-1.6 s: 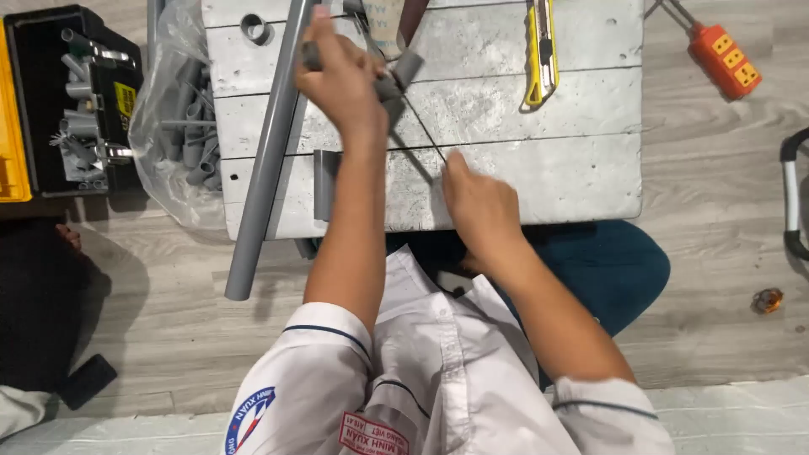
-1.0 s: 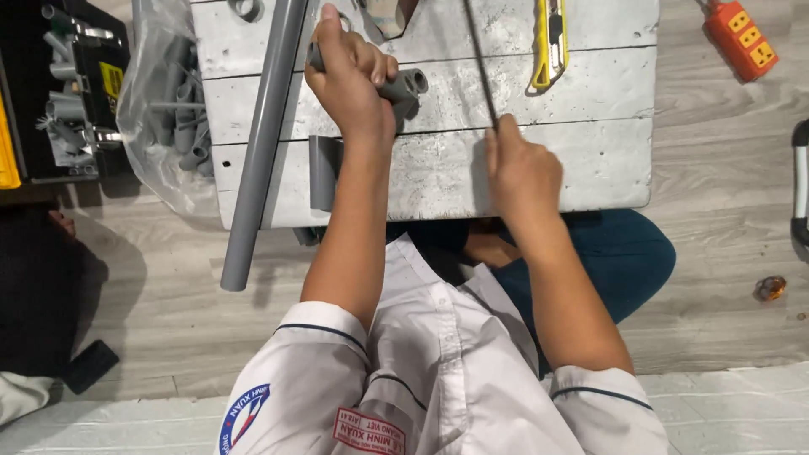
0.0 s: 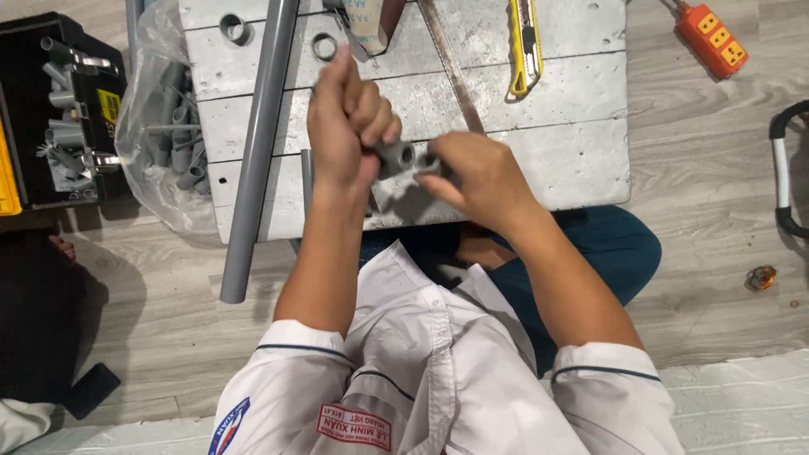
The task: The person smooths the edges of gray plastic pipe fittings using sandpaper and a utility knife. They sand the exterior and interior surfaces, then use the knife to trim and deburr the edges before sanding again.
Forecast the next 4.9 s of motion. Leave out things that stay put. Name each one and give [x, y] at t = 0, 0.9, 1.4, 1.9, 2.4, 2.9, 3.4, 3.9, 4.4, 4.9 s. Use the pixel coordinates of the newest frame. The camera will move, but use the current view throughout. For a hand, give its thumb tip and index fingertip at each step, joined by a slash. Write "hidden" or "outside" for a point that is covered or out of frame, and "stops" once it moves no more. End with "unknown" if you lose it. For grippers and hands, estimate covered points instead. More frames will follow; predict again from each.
gray T-shaped pipe fitting: [389, 154] [391, 133] [466, 167] [407, 140] [357, 136] [397, 98] [421, 82] [419, 113] [418, 110] [425, 124]
dark red sandpaper sheet: [374, 23] [374, 23] [374, 23] [374, 23] [356, 15] [427, 142] [434, 112] [447, 137] [450, 124] [466, 174]
stubby gray pipe offcut: [430, 159] [439, 130] stops
left hand: [337, 55]/[341, 110] [343, 90]/[351, 104] [466, 192]/[463, 149] [421, 175]/[415, 131] [340, 148]/[383, 136] [389, 119]/[412, 103] [419, 117]/[426, 90] [396, 118]/[427, 113] [410, 130]/[418, 123] [427, 146]/[425, 141]
right hand: [420, 178]/[432, 157] [406, 173]/[414, 137] [485, 174]/[487, 140] [551, 97]/[557, 82] [391, 40]/[383, 34] [434, 123]/[437, 123] [441, 101]/[434, 120] [504, 106]/[491, 102] [456, 143]/[446, 123] [478, 147]/[459, 131]

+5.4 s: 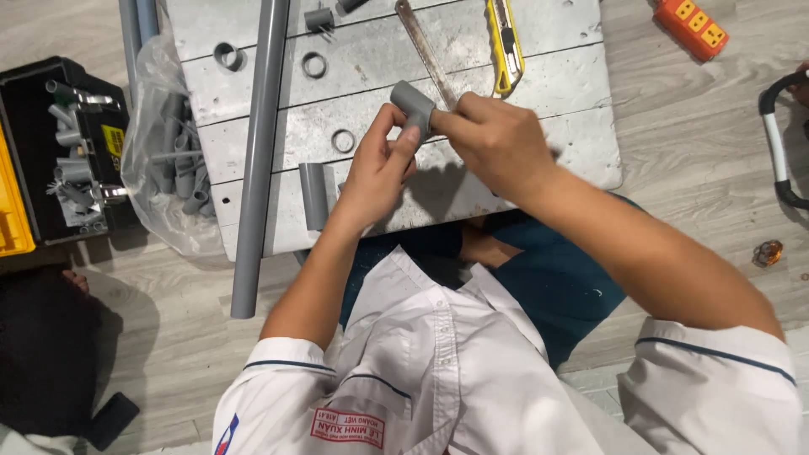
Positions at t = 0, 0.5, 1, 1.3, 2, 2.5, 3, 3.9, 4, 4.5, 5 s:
gray T-shaped pipe fitting: [415, 111] [403, 110] [403, 116] [413, 118] [408, 118] [398, 140] [432, 121] [347, 122] [304, 122] [355, 120] [402, 143]
dark red sandpaper sheet: [445, 116] [542, 82] [535, 69] [486, 146] [542, 100] [518, 118] [493, 175] [379, 58] [363, 50] [399, 112] [426, 178]
left hand: [413, 131]/[415, 133] [401, 132]/[398, 133] [391, 127]/[397, 130] [407, 140]/[406, 136] [406, 142]/[408, 141] [394, 160]/[397, 162] [440, 151]/[424, 136] [347, 143]/[352, 126] [301, 138]/[309, 121] [358, 141]/[354, 117] [406, 160]/[408, 147]
right hand: [446, 115]/[434, 120] [439, 100]/[428, 104] [530, 73]/[526, 54] [485, 137]/[475, 120] [436, 114]/[439, 121] [425, 145]/[425, 151] [483, 149]/[474, 135] [392, 74]/[388, 46] [383, 70]/[380, 43] [424, 118]/[427, 85] [433, 158]/[431, 151]

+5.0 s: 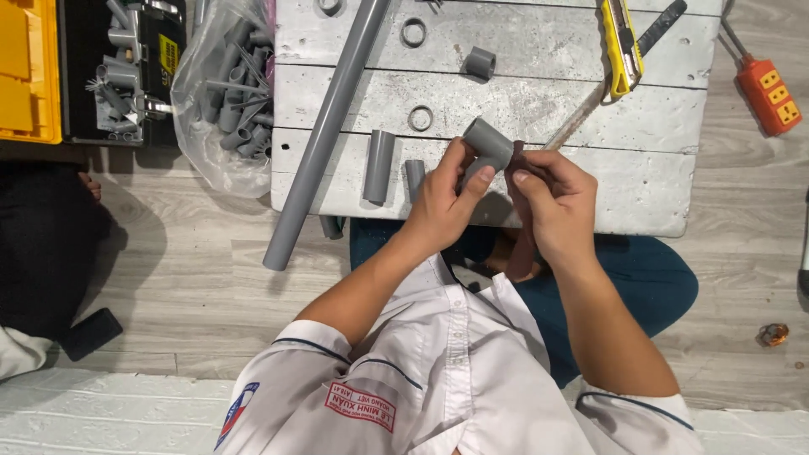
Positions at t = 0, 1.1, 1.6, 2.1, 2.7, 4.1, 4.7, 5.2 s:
gray T-shaped pipe fitting: [487, 150] [459, 122] [344, 123] [386, 28] outside [521, 162] [496, 160] [507, 166]
dark red sandpaper sheet: [521, 202] [570, 159] [408, 176] [443, 70] [489, 86] [543, 185] [660, 136] [547, 225]
stubby gray pipe offcut: [479, 63] [479, 63] [479, 63] [476, 63] [472, 63] [492, 79] stops
left hand: [490, 171]/[489, 155] [467, 160]/[458, 116] [363, 158]/[332, 121] [385, 75]/[363, 19] [314, 8]/outside [515, 179]/[524, 170] [479, 151]/[505, 186] [510, 188]/[502, 182]
right hand: [512, 173]/[511, 165] [589, 160]/[575, 147] [387, 194]/[417, 156] [440, 98]/[454, 60] [459, 98]/[488, 77] [538, 187]/[533, 178] [665, 138]/[666, 131] [539, 197]/[530, 190]

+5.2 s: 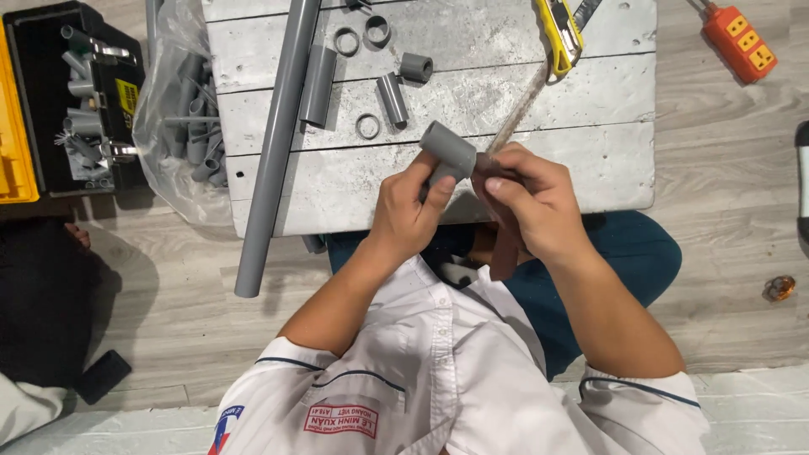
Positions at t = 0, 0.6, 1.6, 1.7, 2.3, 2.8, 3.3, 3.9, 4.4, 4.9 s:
gray T-shaped pipe fitting: [449, 155] [455, 148] [452, 132] [450, 129] [462, 122] [466, 118] [438, 104] [459, 123] [465, 126] [476, 36]
dark red sandpaper sheet: [498, 209] [632, 144] [536, 156] [540, 163] [499, 108] [507, 78] [537, 104] [512, 121] [499, 69] [544, 29]
left hand: [451, 177]/[449, 172] [435, 144]/[458, 169] [473, 162]/[467, 132] [448, 147]/[471, 134] [467, 150]/[475, 122] [477, 146]/[473, 121] [439, 131]/[435, 82] [445, 134]/[472, 138] [479, 170]/[466, 131] [493, 152]/[488, 116]
right hand: [486, 181]/[477, 176] [509, 138]/[499, 135] [564, 132]/[556, 162] [572, 121]/[562, 145] [513, 119]/[481, 145] [513, 82]/[493, 116] [607, 71]/[568, 63] [562, 159]/[529, 100] [493, 164]/[481, 88] [463, 135]/[450, 102]

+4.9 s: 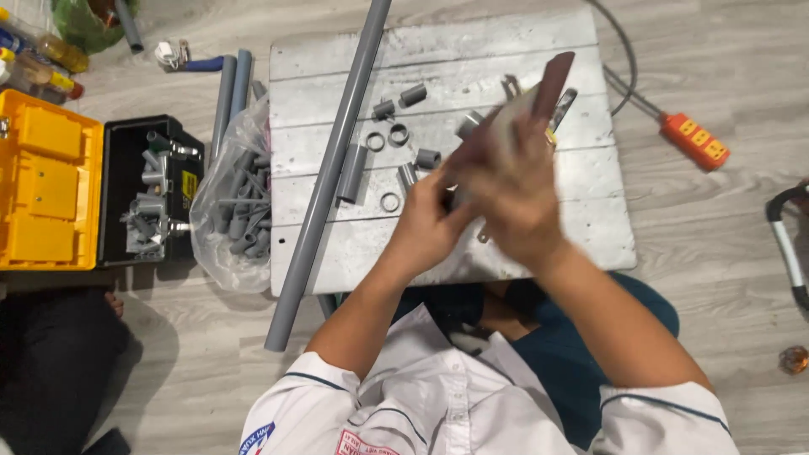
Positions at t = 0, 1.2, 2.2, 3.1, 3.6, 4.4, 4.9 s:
gray T-shaped pipe fitting: [468, 129] [464, 112] [473, 140] [485, 182] [488, 183] [426, 175] [417, 163]
dark red sandpaper sheet: [512, 124] [513, 111] [471, 158] [518, 115] [538, 155] [603, 161] [606, 160]
left hand: [484, 206]/[479, 182] [474, 178]/[474, 124] [451, 181]/[461, 156] [485, 207]/[476, 175] [462, 194]/[492, 184] [412, 166]/[438, 185] [391, 160]/[430, 150]
right hand: [461, 193]/[451, 171] [463, 174]/[449, 154] [459, 176]/[444, 147] [523, 110]/[515, 86] [567, 113]/[558, 91] [649, 155]/[644, 128] [658, 161]/[655, 137]

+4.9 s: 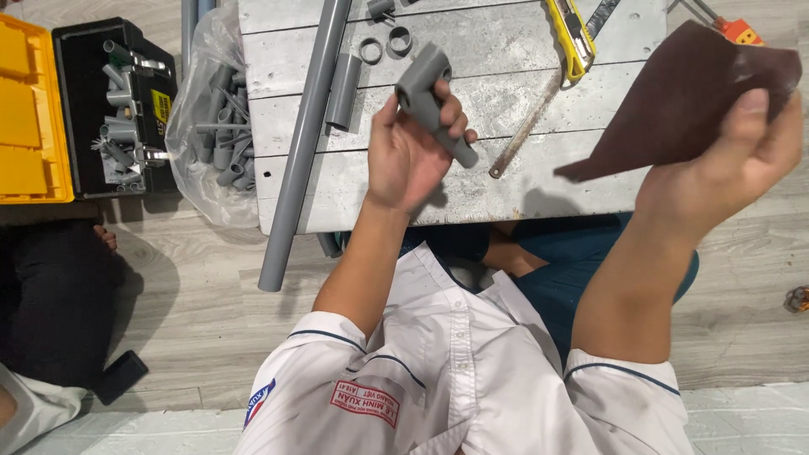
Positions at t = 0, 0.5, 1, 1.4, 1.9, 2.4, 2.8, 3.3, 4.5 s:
gray T-shaped pipe fitting: [427, 101] [511, 129] [497, 135] [497, 155] [446, 134] [456, 119] [454, 129] [397, 116] [445, 120]
dark red sandpaper sheet: [683, 104] [545, 129] [583, 152] [586, 134] [493, 99] [472, 61] [472, 61] [461, 72] [491, 66]
left hand: [395, 98]/[444, 84] [497, 186]/[497, 148] [476, 169]/[496, 138] [483, 198]/[495, 159] [428, 130]/[467, 142] [450, 135]/[470, 123] [439, 132]/[467, 125] [383, 117]/[407, 103] [443, 128]/[452, 115]
right hand: [756, 104]/[759, 68] [503, 170]/[496, 125] [634, 158]/[618, 95] [622, 71]/[625, 23] [488, 24]/outside [471, 135]/[479, 114] [487, 121]/[496, 128] [469, 148]/[472, 111] [500, 128]/[501, 109]

